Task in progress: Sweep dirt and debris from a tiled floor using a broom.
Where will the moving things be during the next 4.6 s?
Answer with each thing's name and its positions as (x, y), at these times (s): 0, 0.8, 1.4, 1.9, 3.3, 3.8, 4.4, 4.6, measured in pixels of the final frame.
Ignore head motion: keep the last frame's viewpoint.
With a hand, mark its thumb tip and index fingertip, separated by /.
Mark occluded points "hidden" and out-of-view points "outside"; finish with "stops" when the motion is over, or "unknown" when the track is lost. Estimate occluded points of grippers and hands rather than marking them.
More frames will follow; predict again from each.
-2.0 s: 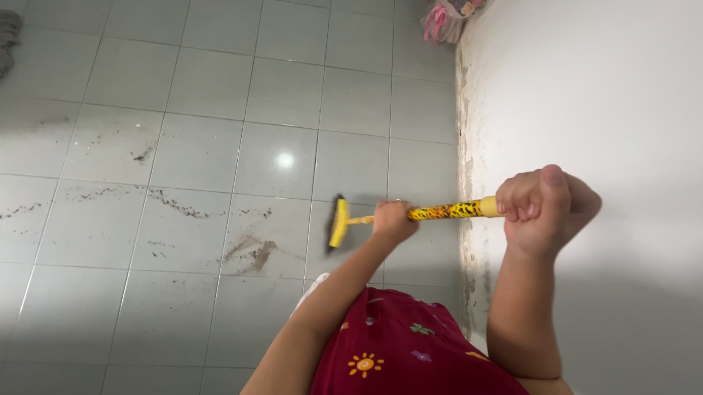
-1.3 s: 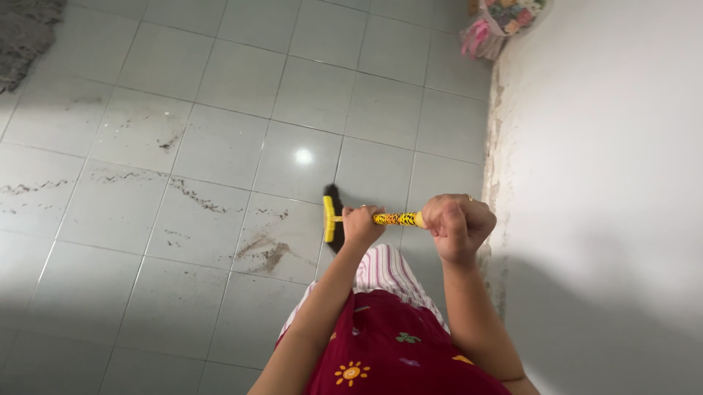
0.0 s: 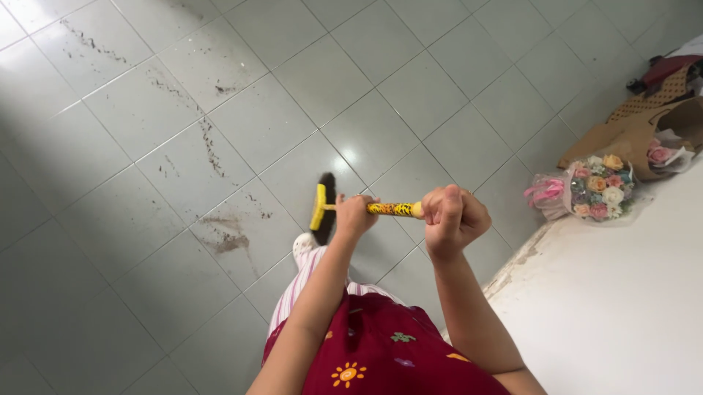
yellow broom with patterned handle: (377, 208) (432, 212) (359, 189) (399, 190) (414, 201) (360, 191) (397, 191) (398, 203)
left hand: (378, 201)/(373, 207) (431, 208)/(425, 211) (362, 193)/(364, 190) (396, 190)/(399, 185) (421, 200)/(416, 201) (365, 186)/(361, 189) (397, 188)/(395, 184) (413, 197)/(405, 200)
right hand: (453, 188)/(445, 221) (561, 179)/(533, 199) (418, 168)/(414, 201) (539, 166)/(517, 210) (473, 157)/(465, 186) (407, 171)/(403, 204) (537, 168)/(508, 210) (405, 174)/(414, 213)

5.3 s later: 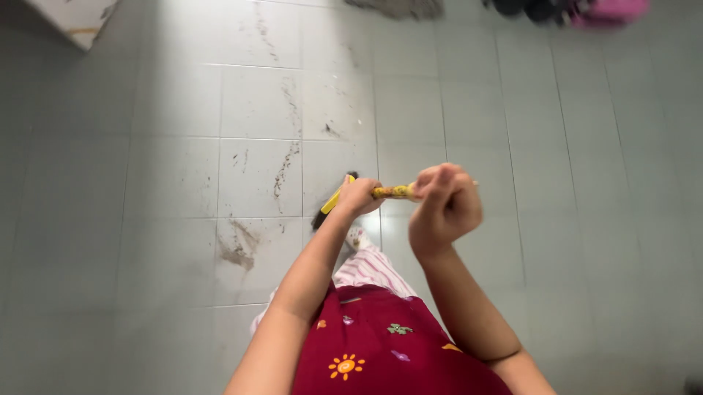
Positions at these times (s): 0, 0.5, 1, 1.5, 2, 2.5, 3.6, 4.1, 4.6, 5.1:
yellow broom with patterned handle: (381, 192) (266, 247) (180, 386) (170, 314) outside (88, 336) (73, 377) (41, 366) outside (60, 380)
left hand: (383, 196)/(380, 195) (296, 203)/(291, 222) (207, 350)/(209, 345) (198, 270)/(198, 260) (123, 347)/(131, 341) (131, 286)/(133, 278) (121, 330)/(131, 322) (106, 301)/(111, 292) (119, 383)/(128, 374) (103, 313)/(106, 302)
right hand: (447, 167)/(431, 193) (258, 215)/(306, 251) (103, 390)/(156, 378) (116, 381)/(159, 368) outside/(31, 358) outside/(58, 380) outside outside outside outside

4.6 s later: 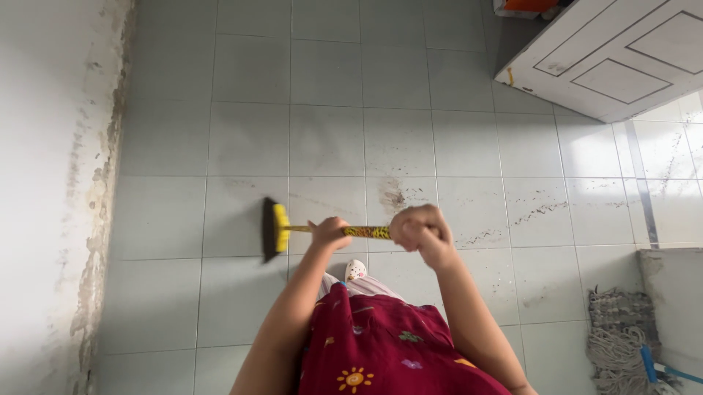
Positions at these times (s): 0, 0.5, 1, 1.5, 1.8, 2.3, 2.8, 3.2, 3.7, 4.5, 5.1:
yellow broom with patterned handle: (354, 232) (396, 227) (344, 210) (394, 220) (430, 207) (338, 199) (390, 237) (413, 224) (339, 216) (352, 203) (393, 223)
left hand: (340, 238)/(345, 242) (407, 226)/(408, 224) (337, 211)/(341, 200) (402, 224)/(404, 216) (423, 213)/(431, 198) (330, 203)/(334, 205) (400, 239)/(404, 234) (414, 229)/(422, 219) (332, 220)/(337, 209) (354, 209)/(357, 202) (400, 225)/(401, 218)
right hand: (410, 228)/(421, 242) (409, 240)/(418, 254) (415, 198)/(420, 211) (409, 224)/(417, 239) (512, 211)/(507, 231) (409, 190)/(415, 207) (401, 258)/(418, 269) (464, 247)/(474, 259) (386, 222)/(403, 237) (458, 180)/(461, 211) (403, 240)/(421, 254)

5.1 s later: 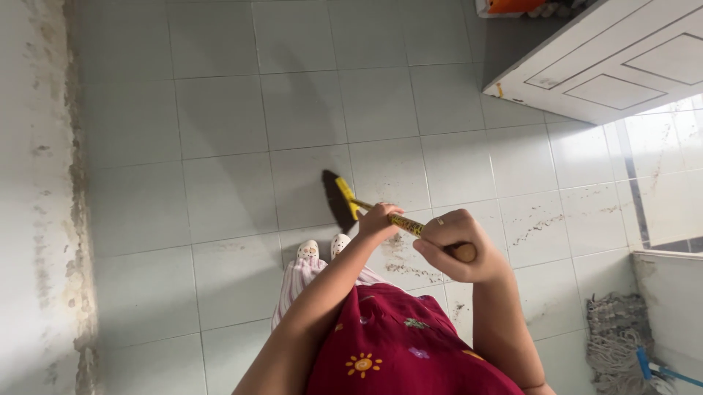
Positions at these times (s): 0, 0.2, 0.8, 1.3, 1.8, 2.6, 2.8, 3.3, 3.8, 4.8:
yellow broom with patterned handle: (400, 222) (420, 218) (344, 216) (394, 220) (353, 201) (419, 225) (408, 226) (405, 290) (503, 357) (494, 362)
left hand: (401, 222)/(402, 214) (418, 218)/(424, 208) (333, 216)/(340, 221) (402, 224)/(401, 213) (343, 210)/(352, 198) (415, 230)/(423, 219) (401, 231)/(408, 214) (401, 284)/(402, 278) (494, 348)/(500, 341) (481, 350)/(487, 342)
right hand: (422, 243)/(442, 257) (438, 247)/(464, 262) (409, 193)/(424, 223) (410, 214)/(433, 239) (441, 176)/(444, 203) (484, 219)/(489, 249) (546, 210)/(538, 251) (457, 319)/(477, 345) outside outside

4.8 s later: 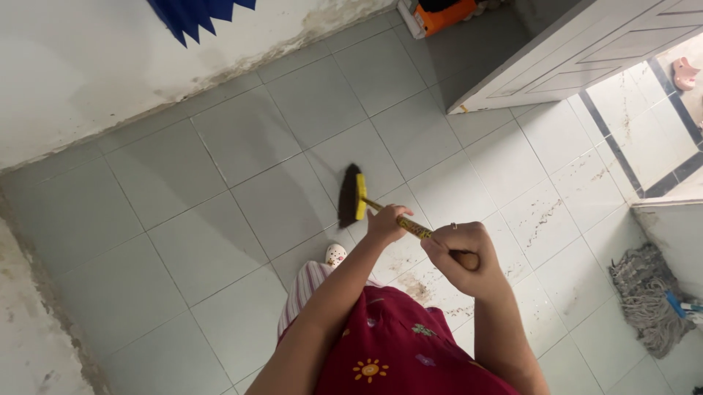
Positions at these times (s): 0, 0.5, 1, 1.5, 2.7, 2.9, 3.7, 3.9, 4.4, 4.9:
yellow broom with patterned handle: (408, 224) (375, 206) (390, 239) (418, 226) (409, 216) (374, 205) (420, 224) (406, 205) (354, 207) (396, 217)
left hand: (405, 223)/(410, 215) (365, 212)/(367, 199) (386, 237)/(390, 236) (407, 226)/(411, 219) (400, 217)/(407, 212) (360, 208)/(366, 209) (413, 234)/(420, 227) (395, 218)/(404, 213) (348, 220)/(353, 221) (394, 225)/(397, 226)
right hand: (429, 244)/(446, 266) (509, 198)/(500, 229) (432, 256)/(452, 283) (501, 263)/(514, 284) (495, 234)/(494, 251) (491, 209)/(489, 234) (480, 235)/(474, 256) (534, 221)/(520, 251) (400, 207)/(387, 226) (414, 227)/(414, 247)

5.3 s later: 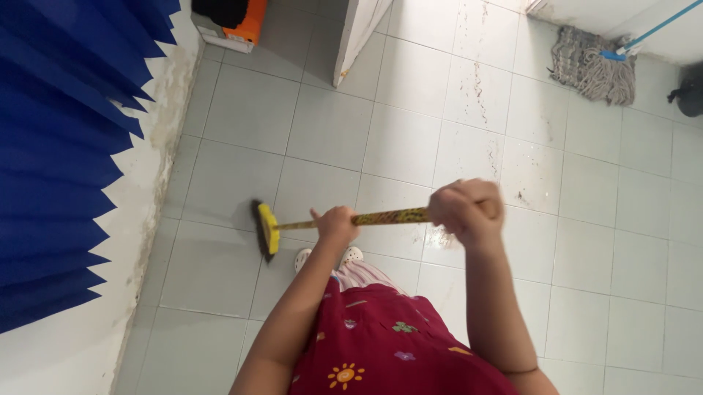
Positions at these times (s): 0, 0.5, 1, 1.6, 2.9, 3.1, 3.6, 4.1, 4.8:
yellow broom with patterned handle: (365, 219) (418, 217) (391, 211) (387, 231) (297, 230) (335, 239) (362, 231) (339, 224) (359, 195)
left hand: (357, 225)/(360, 222) (414, 210)/(417, 204) (381, 212)/(379, 193) (384, 223)/(385, 213) (308, 222)/(308, 215) (347, 231)/(349, 226) (369, 229)/(371, 221) (343, 231)/(347, 226) (364, 218)/(365, 218)
right hand: (449, 195)/(464, 224) (436, 241)/(454, 262) (523, 196)/(523, 223) (426, 257)/(452, 276) (331, 235)/(337, 262) (364, 250)/(359, 269) (432, 237)/(436, 267) (369, 219)/(370, 245) (418, 148)/(417, 165)

